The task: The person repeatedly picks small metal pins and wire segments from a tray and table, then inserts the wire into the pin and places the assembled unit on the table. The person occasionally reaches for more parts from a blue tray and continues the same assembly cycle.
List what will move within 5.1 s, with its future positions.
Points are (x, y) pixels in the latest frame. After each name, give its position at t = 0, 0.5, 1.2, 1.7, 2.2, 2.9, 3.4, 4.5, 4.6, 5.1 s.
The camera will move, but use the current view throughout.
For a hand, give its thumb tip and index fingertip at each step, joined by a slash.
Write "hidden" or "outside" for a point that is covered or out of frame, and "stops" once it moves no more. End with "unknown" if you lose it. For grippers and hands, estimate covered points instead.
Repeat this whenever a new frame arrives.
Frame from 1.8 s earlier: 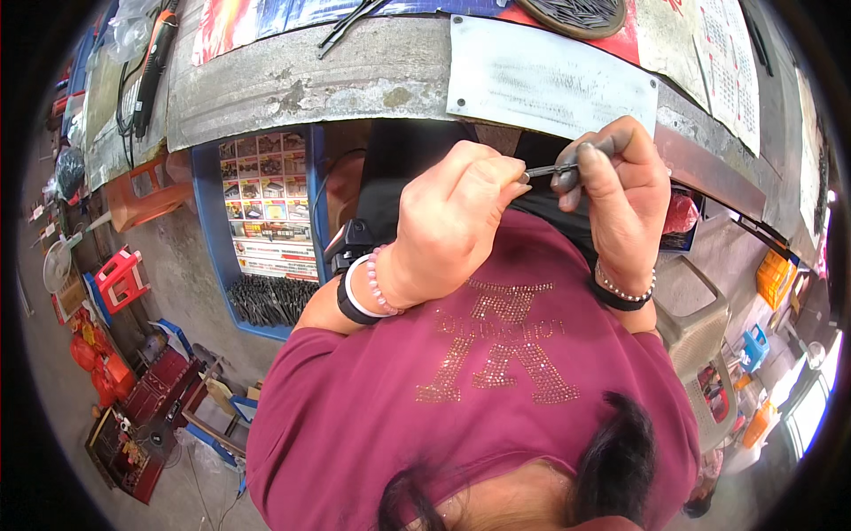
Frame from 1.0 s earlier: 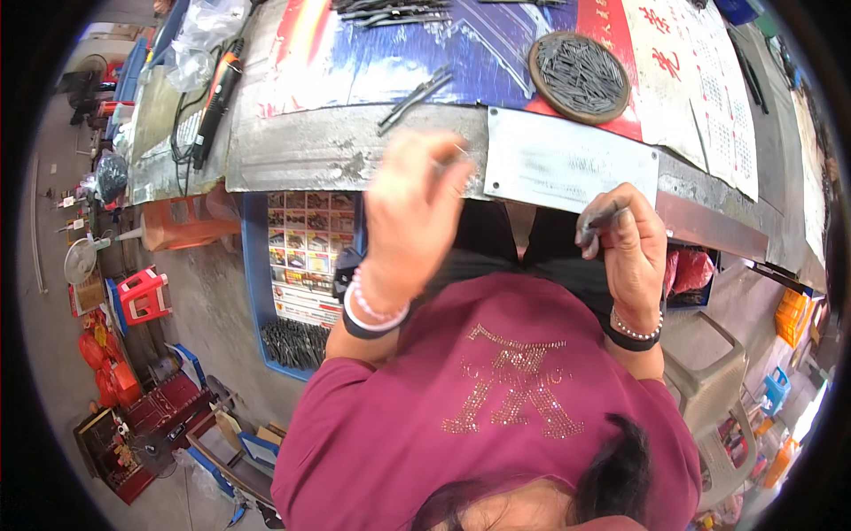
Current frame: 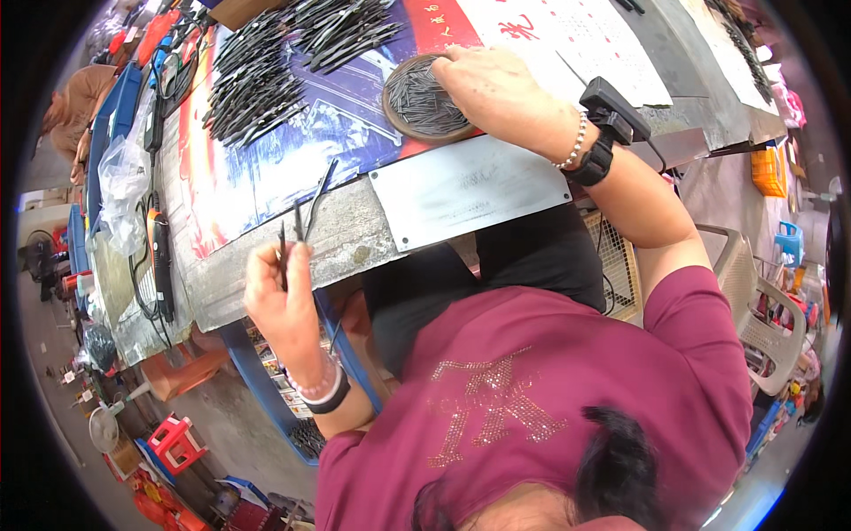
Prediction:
dark metal compass piece: (283, 259) (381, 274) (428, 255) (454, 248) (451, 264) (463, 278) (461, 280) (489, 270) (462, 259) (298, 185)
dark metal compass piece: (299, 231) (408, 254) (440, 238) (462, 240) (460, 259) (469, 275) (464, 279) hidden hidden hidden
small gray pins: hidden hidden (470, 177) (475, 215) (486, 203) (500, 252) (497, 253) hidden hidden hidden
left hand: (296, 248)/(294, 250) (410, 275)/(396, 262) (446, 263)/(442, 230) (461, 258)/(459, 229) (461, 274)/(460, 262) (475, 286)/(472, 268) (470, 288)/(467, 271) (475, 291)/(473, 274) (449, 278)/(442, 262) (308, 194)/(297, 188)
right hand: (455, 83)/(455, 78) (438, 79)/(442, 72) (481, 181)/(479, 172) (489, 220)/(486, 210) (493, 201)/(490, 200) (512, 242)/(509, 222) (508, 247)/(505, 223) (506, 249)/(510, 222) (508, 235)/(508, 217) (516, 175)/(518, 166)

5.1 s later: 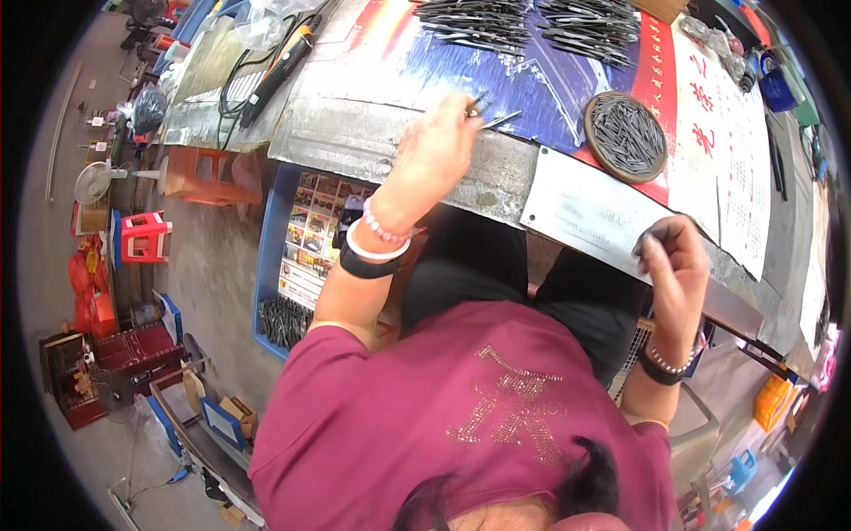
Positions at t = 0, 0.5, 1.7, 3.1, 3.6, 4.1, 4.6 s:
dark metal compass piece: (472, 106) (448, 122) (538, 219) (552, 262) (551, 264) (542, 296) (551, 282)
dark metal compass piece: (497, 122) (478, 124) (568, 227) hidden hidden hidden hidden
small gray pins: hidden hidden (640, 188) (605, 265) (604, 267) (584, 291) (589, 282)
left hand: (476, 120)/(467, 107) (462, 131)/(449, 120) (555, 247)/(546, 230) (547, 271)/(550, 259) (545, 273)/(550, 259) (510, 289)/(540, 275) (550, 292)/(553, 279)
right hand: (645, 238)/(650, 233) (634, 134)/(637, 127) (645, 193)/(647, 182) (619, 268)/(626, 248) (619, 267)/(624, 247) (592, 300)/(596, 280) (598, 287)/(601, 270)

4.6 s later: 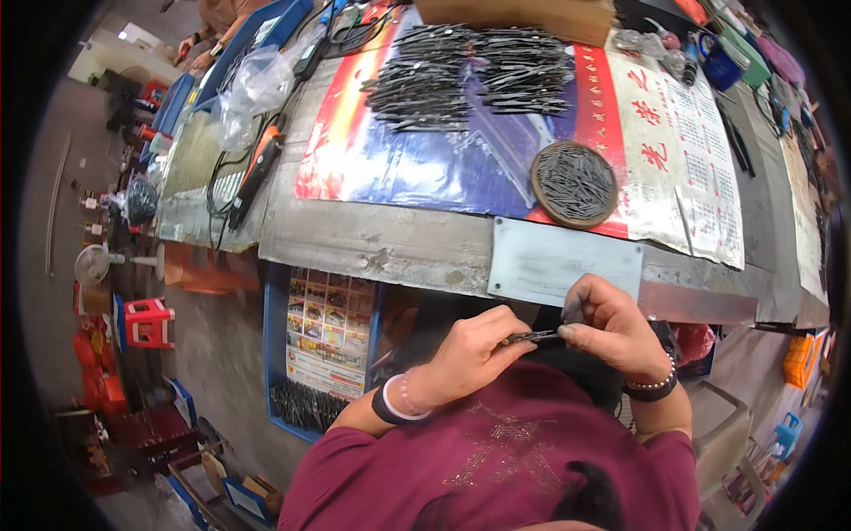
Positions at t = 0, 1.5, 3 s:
dark metal compass piece: (527, 337) (346, 151) (588, 42)
left hand: (528, 346)/(528, 334) (335, 158)/(364, 170) (584, 48)/(573, 39)
right hand: (567, 334)/(569, 317) (644, 289)/(645, 291) (621, 306)/(630, 302)

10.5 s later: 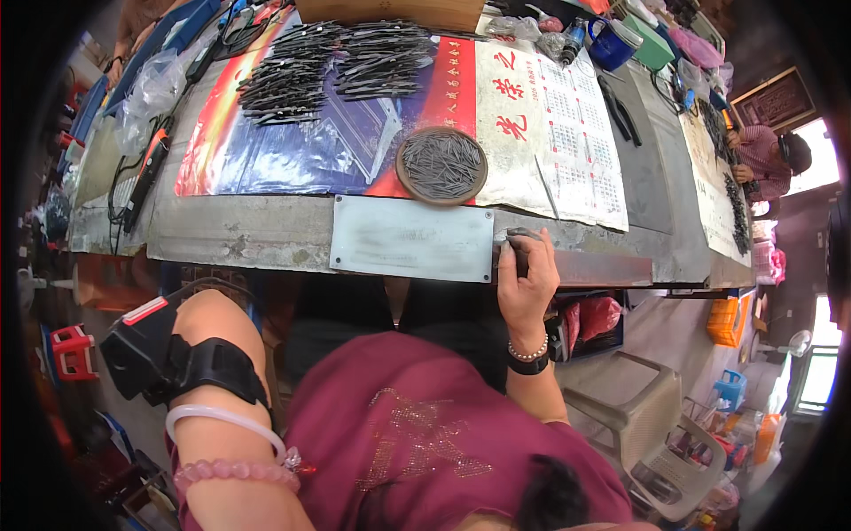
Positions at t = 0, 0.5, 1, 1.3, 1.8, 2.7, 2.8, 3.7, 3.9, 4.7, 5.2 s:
right hand: (509, 246)/(513, 240) (511, 244)/(516, 239) (518, 243)/(524, 238) (526, 236)/(530, 233) (532, 227)/(540, 222) (510, 222)/(522, 218) (508, 227)/(518, 222) (506, 231)/(513, 224) (497, 227)/(507, 220) (493, 231)/(502, 222) (489, 232)/(497, 225)

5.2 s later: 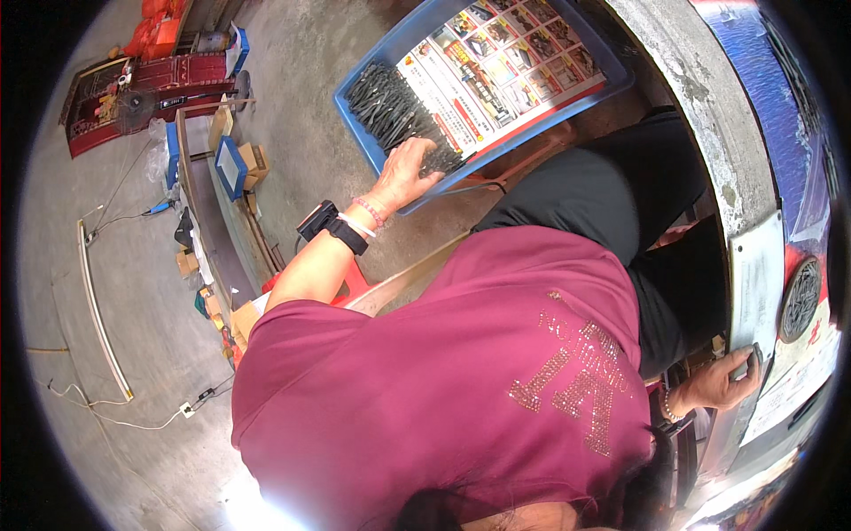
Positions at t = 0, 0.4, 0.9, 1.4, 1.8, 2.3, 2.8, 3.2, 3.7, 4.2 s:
handful of dark metal compass pieces: (433, 157) (428, 162) (411, 150) (373, 114) (382, 67) outside (781, 152) (786, 167) (787, 159) (772, 144)
left hand: (438, 173)/(431, 148) (435, 171)/(431, 151) (424, 159)/(419, 142) (394, 117)/(392, 108) (391, 75)/(395, 59) outside (764, 139)/(778, 137) (768, 173)/(792, 162) (766, 176)/(802, 148) (785, 131)/(794, 129)
right hand: (750, 348)/(755, 353) (750, 346)/(755, 352) (751, 345)/(755, 349) (750, 342)/(756, 347) (744, 344)/(750, 347) (735, 336)/(741, 343) (730, 331)/(737, 337) (734, 333)/(740, 340) stops

